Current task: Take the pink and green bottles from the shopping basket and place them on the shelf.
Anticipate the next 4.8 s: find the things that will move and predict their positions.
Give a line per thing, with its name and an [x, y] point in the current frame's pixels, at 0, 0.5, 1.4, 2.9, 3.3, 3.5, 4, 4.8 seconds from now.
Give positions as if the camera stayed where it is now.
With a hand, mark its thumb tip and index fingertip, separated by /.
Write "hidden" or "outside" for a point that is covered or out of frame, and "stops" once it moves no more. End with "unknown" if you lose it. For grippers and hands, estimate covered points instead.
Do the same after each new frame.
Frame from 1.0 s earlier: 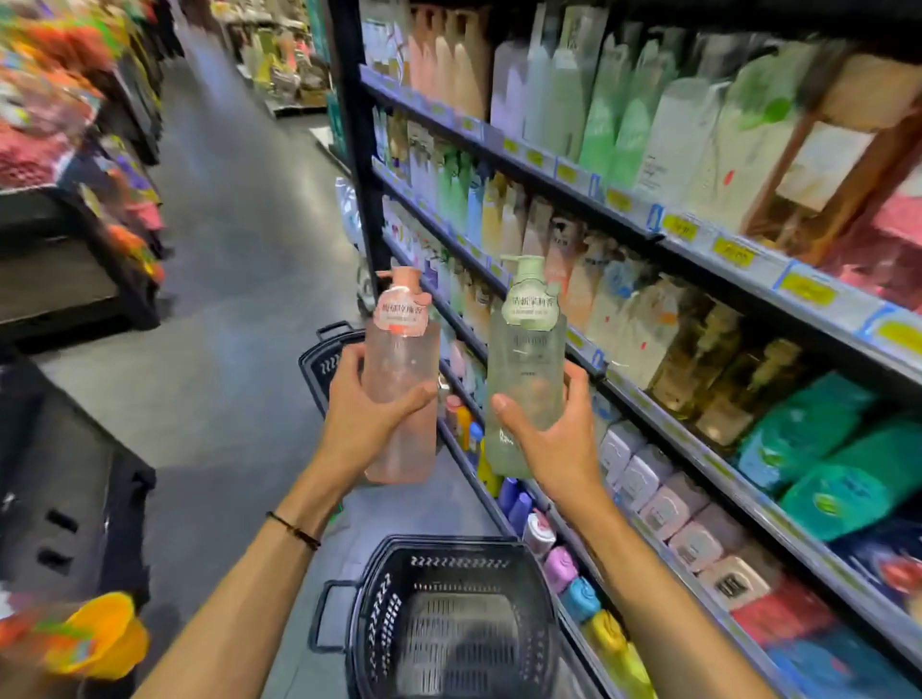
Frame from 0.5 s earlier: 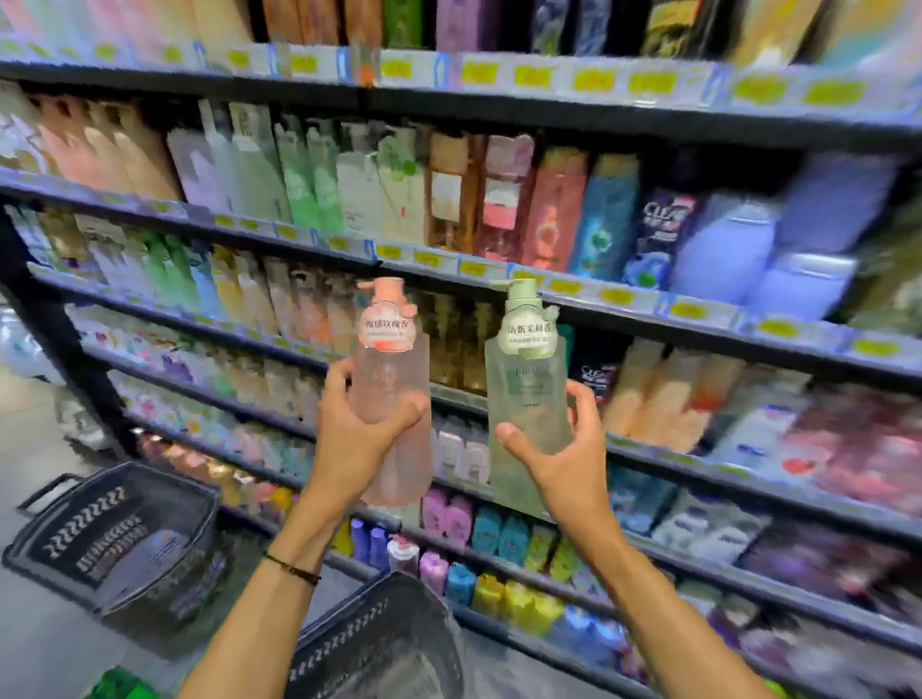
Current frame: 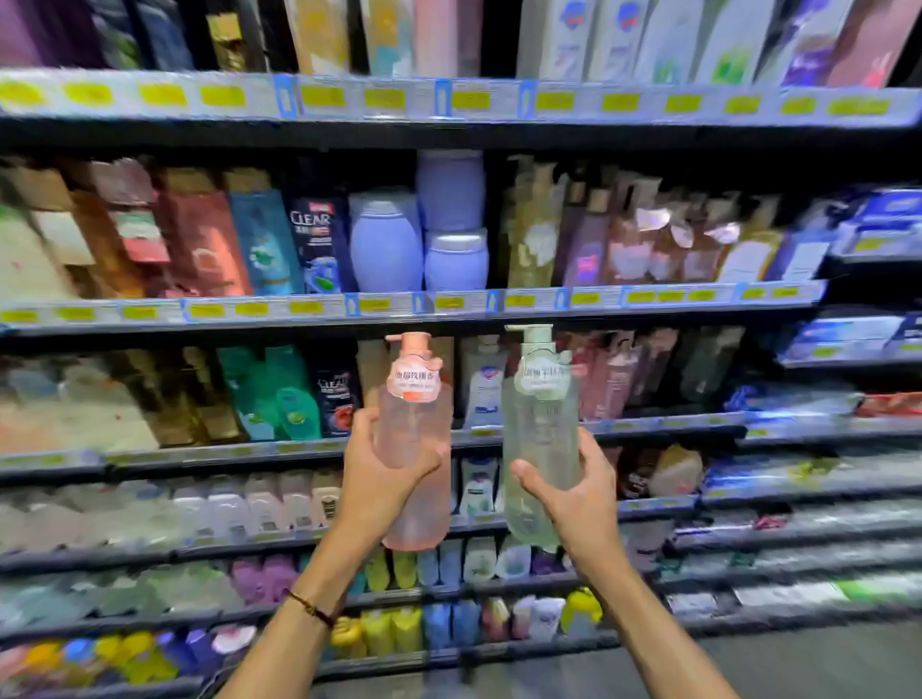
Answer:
pink translucent pump bottle: [415, 451] [648, 444] [705, 366] [670, 371] stops
green translucent pump bottle: [540, 444] [769, 433] [799, 383] [727, 373] stops
left hand: [445, 454]/[404, 421] [667, 449]/[632, 418] [710, 390]/[699, 349] [684, 384]/[662, 381] [693, 384]/[644, 374] [692, 380]/[666, 376] [689, 385]/[637, 369] [701, 208]/[697, 199]
right hand: [508, 468]/[538, 434] [747, 443]/[761, 423] [775, 396]/[795, 375] [714, 393]/[733, 369] [704, 385]/[743, 364] [706, 382]/[743, 366] [720, 393]/[752, 373] [749, 183]/[741, 178]

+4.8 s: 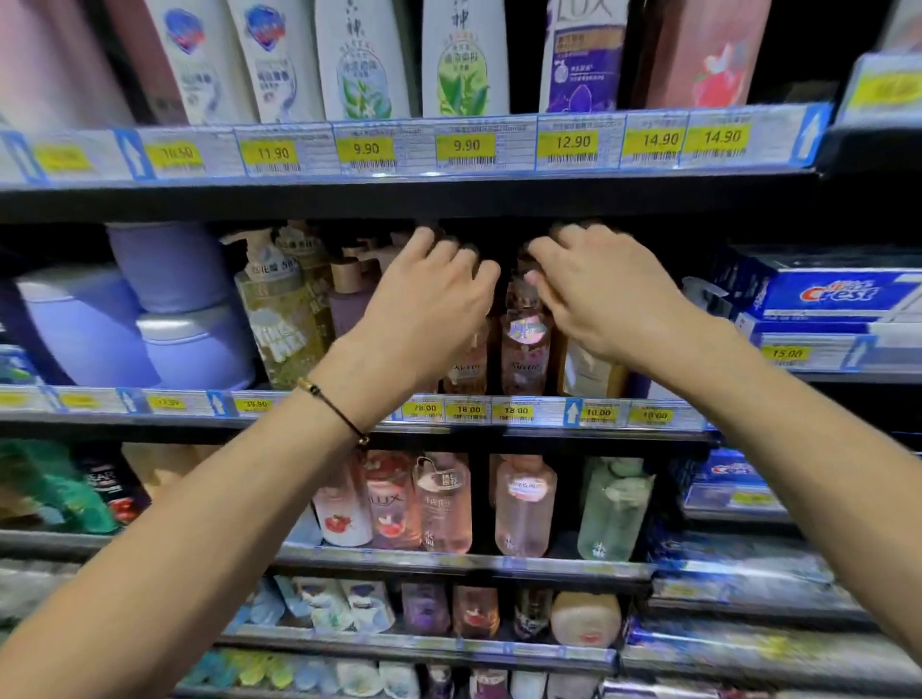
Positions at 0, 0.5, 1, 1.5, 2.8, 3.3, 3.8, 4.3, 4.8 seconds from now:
left hand: [473, 298]/[468, 284] [449, 287]/[457, 285] [411, 295]/[442, 251] [310, 284]/[314, 261] [314, 279]/[325, 256] outside outside outside outside
right hand: [528, 266]/[537, 254] [547, 287]/[566, 297] [515, 290]/[545, 299] [382, 301]/[432, 269] [355, 272]/[397, 239] outside outside outside outside

